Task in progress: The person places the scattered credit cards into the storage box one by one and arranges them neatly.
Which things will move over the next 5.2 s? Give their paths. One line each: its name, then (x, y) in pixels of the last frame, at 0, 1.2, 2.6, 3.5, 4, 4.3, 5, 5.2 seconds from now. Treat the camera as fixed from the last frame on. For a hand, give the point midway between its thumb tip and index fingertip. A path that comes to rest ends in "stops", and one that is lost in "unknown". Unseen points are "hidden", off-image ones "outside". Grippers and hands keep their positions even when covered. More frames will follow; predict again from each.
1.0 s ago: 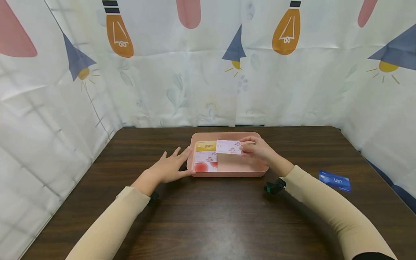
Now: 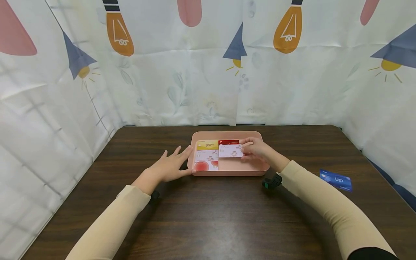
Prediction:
right hand: (235, 148) (232, 156) (231, 157) (231, 156) (231, 157) (231, 157) (233, 155) (236, 151)

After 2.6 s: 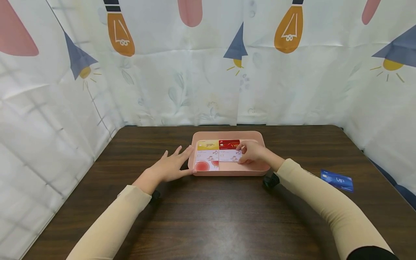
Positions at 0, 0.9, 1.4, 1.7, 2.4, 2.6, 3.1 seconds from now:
right hand: (232, 157) (231, 156) (232, 157) (231, 157) (233, 155) (237, 151) (253, 145)

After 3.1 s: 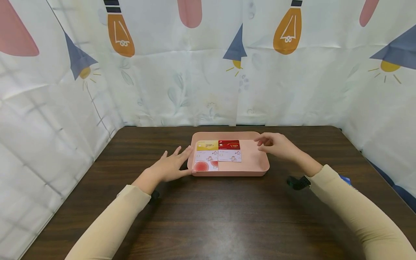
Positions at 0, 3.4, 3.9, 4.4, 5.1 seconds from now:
blue VIP card: (345, 180) (335, 177) (337, 176) (334, 173) (315, 162)
right hand: (252, 145) (341, 182) (342, 177) (341, 171) (324, 159)

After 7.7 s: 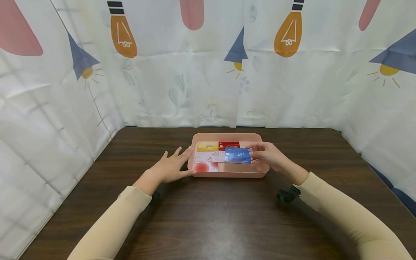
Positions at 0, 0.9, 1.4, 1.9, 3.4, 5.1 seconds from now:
blue VIP card: (238, 155) (233, 165) stops
right hand: (242, 152) (234, 161) (234, 166) (235, 167) (234, 169) (231, 161)

